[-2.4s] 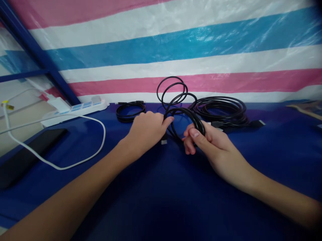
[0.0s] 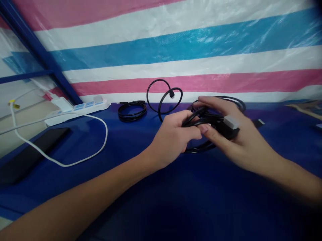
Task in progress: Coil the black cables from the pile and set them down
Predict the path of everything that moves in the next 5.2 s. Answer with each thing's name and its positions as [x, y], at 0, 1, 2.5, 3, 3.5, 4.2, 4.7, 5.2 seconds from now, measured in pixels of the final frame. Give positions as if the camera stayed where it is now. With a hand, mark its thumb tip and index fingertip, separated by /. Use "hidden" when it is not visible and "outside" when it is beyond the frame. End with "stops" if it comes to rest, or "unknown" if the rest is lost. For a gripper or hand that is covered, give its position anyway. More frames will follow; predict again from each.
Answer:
black HDMI cable: [204, 126] [206, 121] [191, 127] [199, 127] [199, 131] [192, 126] [198, 129] [189, 129]
left hand: [201, 134]/[195, 130] [209, 118]/[213, 122] [172, 119]/[181, 107] [219, 170]/[210, 160] [201, 136]/[204, 136] [177, 121]/[179, 115] [196, 123]/[198, 131] [175, 118]/[178, 113]
right hand: [199, 125]/[194, 107] [210, 116]/[212, 115] [176, 141]/[184, 148] [194, 126]/[187, 126] [191, 127]/[197, 140] [190, 123]/[195, 93] [202, 116]/[205, 122] [180, 124]/[199, 132]

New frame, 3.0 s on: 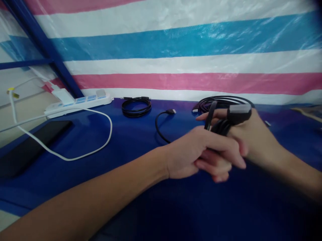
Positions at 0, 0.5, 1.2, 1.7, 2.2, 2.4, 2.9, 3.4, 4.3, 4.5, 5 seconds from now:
black HDMI cable: [220, 125] [218, 129] [206, 124] [215, 127] [206, 126] [230, 137] [207, 130] [216, 137] [239, 112] [222, 127] [219, 139]
left hand: [252, 170]/[242, 159] [220, 134]/[223, 135] [189, 118]/[190, 112] [214, 121]/[215, 130] [188, 115]/[192, 110] [220, 163]/[223, 159] [192, 118]/[195, 115] [223, 142]/[217, 134] [236, 109]/[247, 121] [224, 104]/[205, 125] [221, 128]/[205, 136]
right hand: [211, 124]/[203, 124] [207, 125]/[215, 138] [204, 121]/[212, 90] [220, 114]/[222, 120] [199, 121]/[219, 130] [221, 137]/[236, 139] [207, 126]/[220, 137] [215, 136]/[233, 138] [256, 98]/[291, 129] [222, 121]/[257, 139] [215, 137]/[242, 145]

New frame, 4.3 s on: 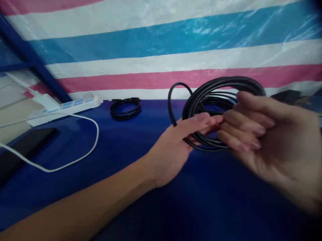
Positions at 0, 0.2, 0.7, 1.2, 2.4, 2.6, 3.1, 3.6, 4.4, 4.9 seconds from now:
black HDMI cable: [215, 112] [198, 129] [198, 141] [203, 141] [190, 150] [191, 142] [196, 125] [197, 136] [199, 132] [196, 133]
left hand: [209, 111]/[220, 123] [198, 105]/[179, 129] [201, 129]/[185, 139] [201, 127]/[195, 116] [187, 101]/[187, 118] [179, 99]/[191, 116] [193, 114]/[194, 119] unknown
right hand: [233, 97]/[267, 128] [199, 123]/[235, 140] [194, 140]/[221, 146] [196, 143]/[217, 142] [187, 148]/[193, 149] [195, 129]/[212, 138] [198, 120]/[227, 138] [195, 143]/[224, 147] [200, 122]/[200, 97] [190, 117]/[202, 127]

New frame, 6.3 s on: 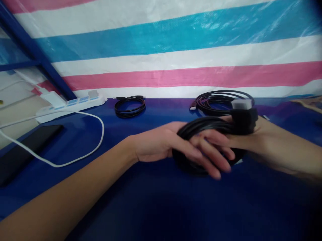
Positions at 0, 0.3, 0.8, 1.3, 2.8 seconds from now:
black HDMI cable: [210, 142] [203, 133] [210, 124] [145, 80] [129, 108]
left hand: [206, 159]/[228, 152] [188, 115]/[188, 121] [213, 131]/[178, 141] [145, 90]/[143, 92] [143, 100]/[138, 92]
right hand: [207, 140]/[210, 145] [202, 118]/[226, 140] [200, 128]/[218, 142] [188, 132]/[185, 115] [189, 131]/[186, 136]

